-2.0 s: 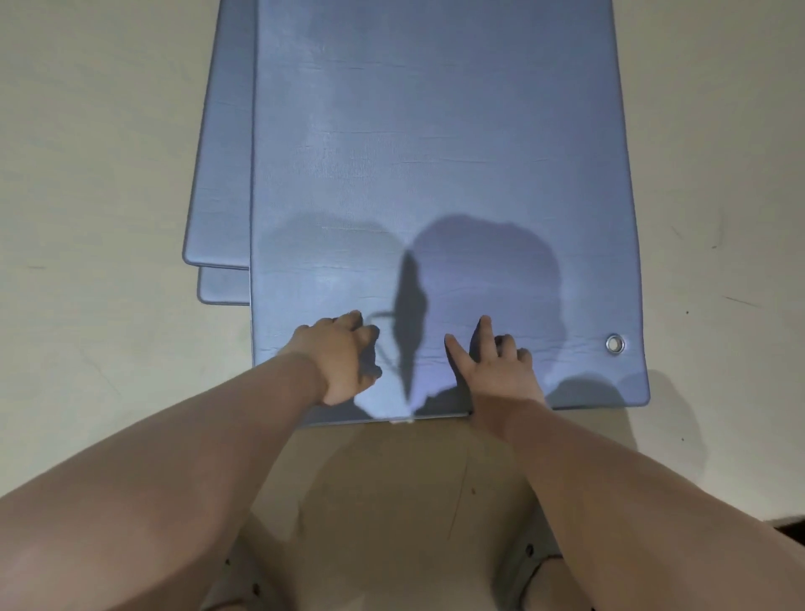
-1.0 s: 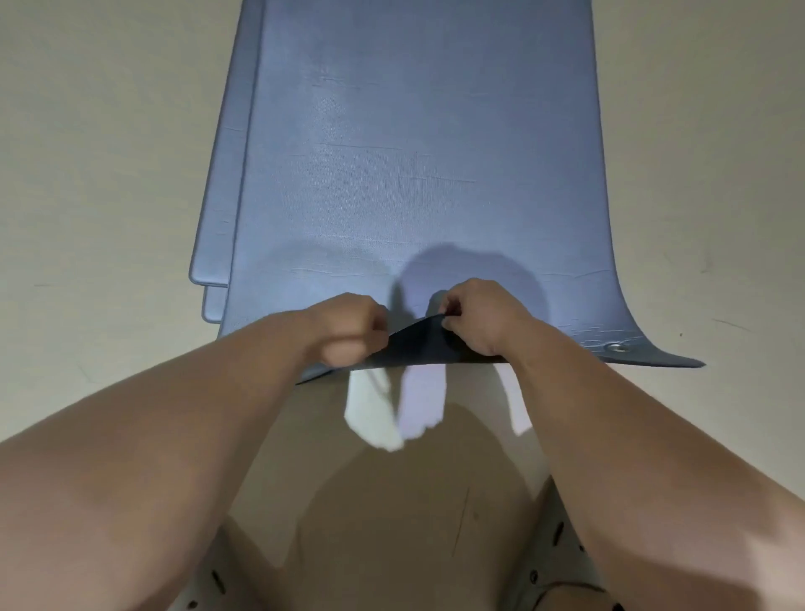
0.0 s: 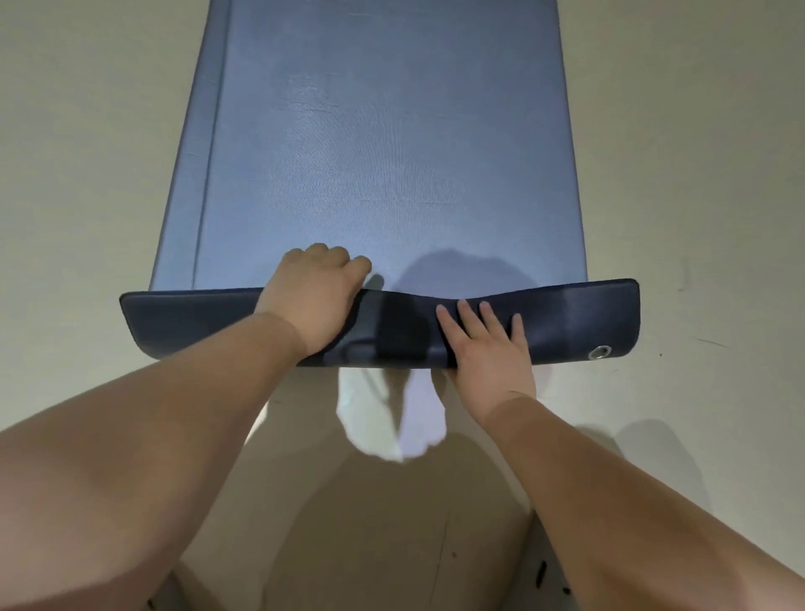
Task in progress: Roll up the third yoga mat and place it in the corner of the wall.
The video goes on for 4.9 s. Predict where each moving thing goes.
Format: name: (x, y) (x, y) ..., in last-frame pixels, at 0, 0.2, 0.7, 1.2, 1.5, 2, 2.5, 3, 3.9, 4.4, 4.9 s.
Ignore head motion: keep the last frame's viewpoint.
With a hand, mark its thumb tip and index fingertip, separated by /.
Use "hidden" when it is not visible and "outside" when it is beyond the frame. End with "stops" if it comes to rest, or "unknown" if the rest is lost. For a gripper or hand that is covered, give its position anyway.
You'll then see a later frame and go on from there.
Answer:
blue-gray yoga mat with black underside: (392, 189) (396, 189) (393, 187) (375, 179) (367, 189) (373, 195) (376, 181) (377, 171) (381, 150) (372, 150) (382, 134)
left hand: (341, 283)/(348, 277) (382, 365)/(370, 331) (349, 358)/(369, 319) (323, 358)/(344, 336) (319, 376)/(315, 363) (335, 358)/(330, 346) (359, 399)/(338, 336) (371, 376)/(341, 287) (349, 326)/(362, 290) (348, 300)/(363, 270) (374, 308)/(371, 241)
right hand: (453, 350)/(445, 296) (448, 357)/(441, 308) (468, 356)/(439, 304) (415, 360)/(395, 334) (427, 384)/(425, 363) (426, 376)/(446, 354) (420, 319)/(442, 292) (411, 366)/(432, 307) (450, 326)/(419, 287) (412, 320)/(434, 264) (394, 326)/(419, 226)

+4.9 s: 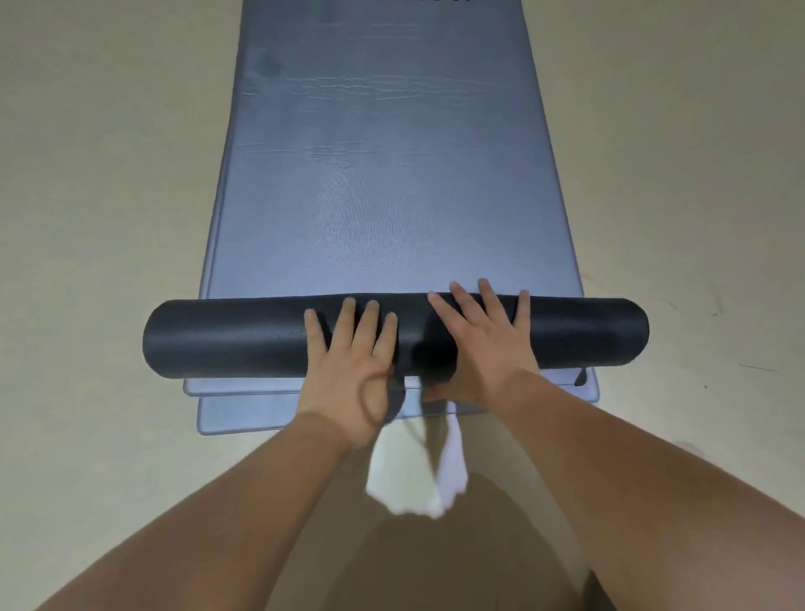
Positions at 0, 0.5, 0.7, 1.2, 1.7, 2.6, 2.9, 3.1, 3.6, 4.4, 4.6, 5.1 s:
blue-gray yoga mat with black underside: (391, 204) (389, 187) (390, 179) (387, 159) (387, 164) (382, 212) (384, 199) (380, 189) (380, 162) (381, 201) (378, 259) (376, 258)
left hand: (399, 373)/(390, 307) (421, 365)/(384, 265) (424, 360)/(387, 270) (385, 303)/(384, 216) (362, 310)/(382, 265) (375, 333)/(366, 258) (395, 378)/(359, 274) (396, 339)/(362, 236) (378, 287)/(366, 180) (365, 315)/(368, 267) (345, 377)/(363, 333) (367, 378)/(371, 270)
right hand: (419, 387)/(434, 286) (421, 386)/(444, 288) (418, 352)/(440, 252) (436, 296)/(413, 224) (447, 293)/(407, 244) (407, 375)/(443, 272) (407, 322)/(432, 236) (410, 346)/(431, 271) (408, 278)/(426, 176) (422, 326)/(425, 265) (425, 390)/(424, 321) (398, 388)/(428, 286)

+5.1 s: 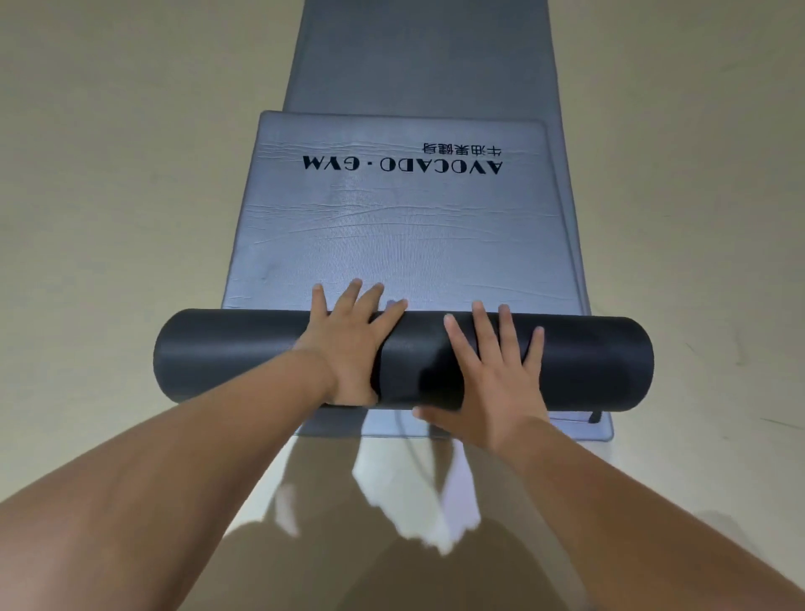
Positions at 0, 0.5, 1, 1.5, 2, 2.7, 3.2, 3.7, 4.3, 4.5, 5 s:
blue-gray yoga mat with black underside: (404, 280) (401, 252) (403, 221) (401, 207) (405, 235) (397, 311) (401, 275) (404, 243) (409, 221) (404, 230) (402, 330)
left hand: (386, 393)/(398, 291) (389, 372)/(388, 266) (386, 323)/(389, 226) (383, 281)/(394, 187) (368, 297)/(390, 227) (360, 385)/(390, 291) (388, 361)/(380, 283) (414, 291)/(396, 187) (367, 251)/(390, 174) (361, 261)/(385, 190) (332, 360)/(363, 292)
right hand: (415, 407)/(451, 311) (424, 367)/(442, 301) (418, 273)/(448, 213) (444, 285)/(439, 183) (447, 303)/(438, 235) (421, 410)/(436, 295) (416, 304)/(442, 244) (421, 320)/(448, 243) (451, 265)/(452, 175) (455, 281)/(454, 204) (449, 410)/(454, 327)

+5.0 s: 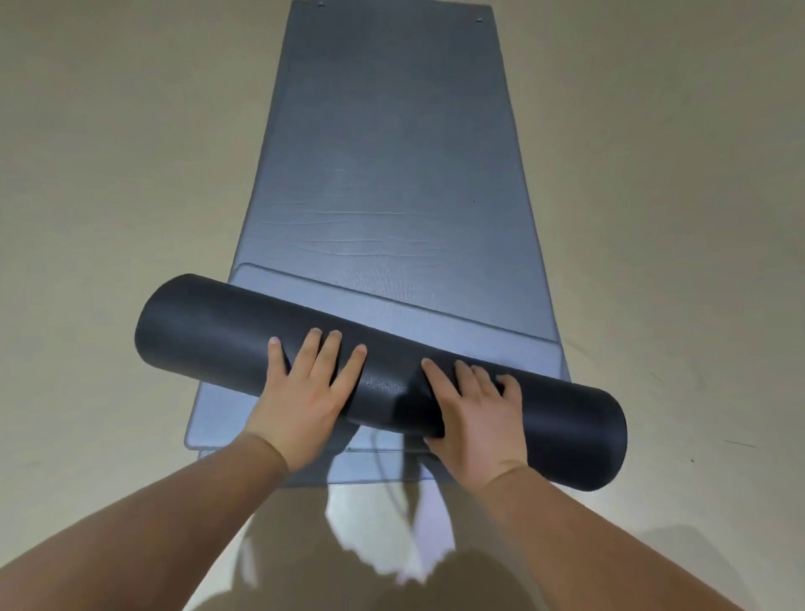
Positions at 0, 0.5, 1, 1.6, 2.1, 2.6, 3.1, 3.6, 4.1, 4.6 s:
blue-gray yoga mat with black underside: (384, 375) (395, 346) (401, 325) (374, 386) (374, 384) (390, 369) hidden hidden hidden hidden
left hand: (315, 410)/(344, 341) (409, 408)/(387, 296) (400, 371)/(384, 287) (347, 381)/(298, 335) (361, 366)/(356, 372) (388, 354)/(366, 351) unknown
right hand: (433, 455)/(434, 370) (414, 407)/(434, 305) (428, 359)/(433, 285) (355, 408)/(414, 371) (381, 371)/(411, 358) (404, 366)/(409, 358) unknown

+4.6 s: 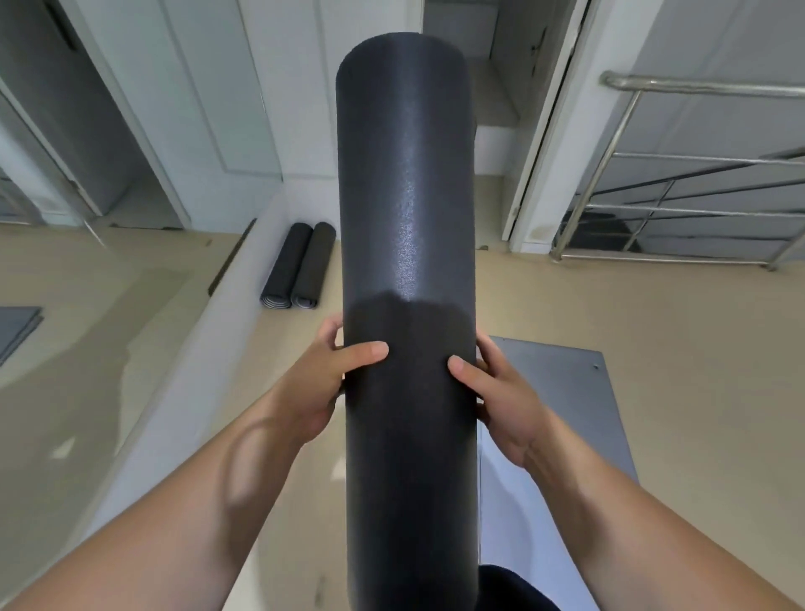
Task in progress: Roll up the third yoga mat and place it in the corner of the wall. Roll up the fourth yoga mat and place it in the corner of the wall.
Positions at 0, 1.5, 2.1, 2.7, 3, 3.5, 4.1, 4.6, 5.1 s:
blue-gray yoga mat with black underside: (410, 328) (349, 146) (354, 248) (349, 274) (344, 269) stops
left hand: (386, 357)/(376, 316) (336, 138)/(333, 140) (343, 239)/(344, 244) (338, 264)/(337, 263) (340, 266)/(336, 257) (337, 269)/(334, 258) (314, 188)/(303, 192) (319, 175)/(314, 177) (389, 212)/(394, 212)
right hand: (444, 367)/(448, 326) (352, 141)/(362, 142) (354, 237)/(362, 238) (347, 265)/(359, 266) (341, 263)/(356, 263) (338, 259)/(353, 256) (378, 192)/(384, 201) (422, 180)/(428, 187) (429, 269)/(439, 286)

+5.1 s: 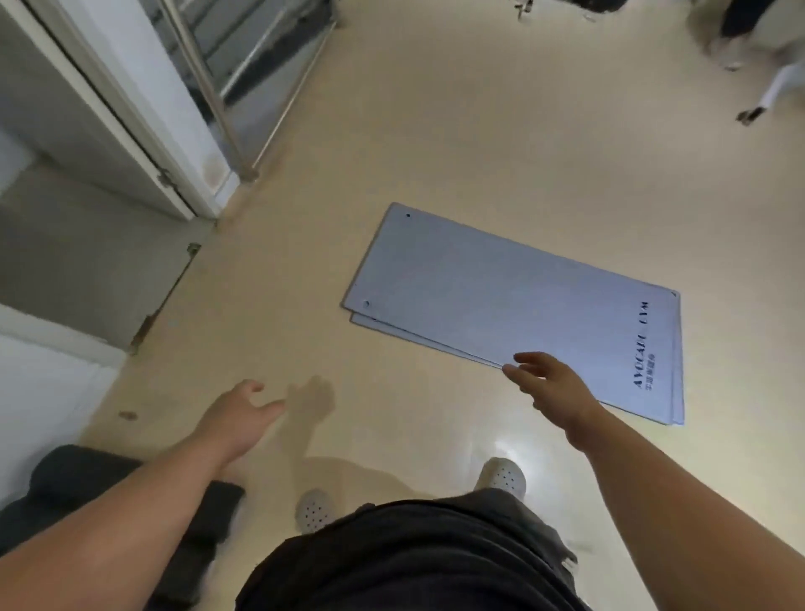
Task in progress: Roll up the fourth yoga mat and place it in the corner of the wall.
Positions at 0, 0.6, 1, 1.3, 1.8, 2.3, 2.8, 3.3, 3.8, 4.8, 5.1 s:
blue-gray yoga mat with black underside: (516, 309) (516, 309) (516, 309) (516, 309) (516, 309) (516, 309) (516, 309) (516, 309) (543, 337) (528, 338) (528, 336)
left hand: (287, 400)/(263, 384) (687, 317)/(650, 303) (761, 265)/(718, 261) (792, 234)/(749, 239) outside (731, 337)/(711, 349) (666, 361)/(644, 366) (682, 370)/(653, 363) (667, 356)/(652, 362) (634, 352)/(626, 354) (651, 353)/(643, 352)
right hand: (503, 367)/(511, 358) outside outside outside outside (727, 315)/(711, 311) (671, 347)/(643, 333) (681, 345)/(652, 337) (663, 330)/(658, 328) (656, 335)/(640, 329) (647, 331)/(631, 332)

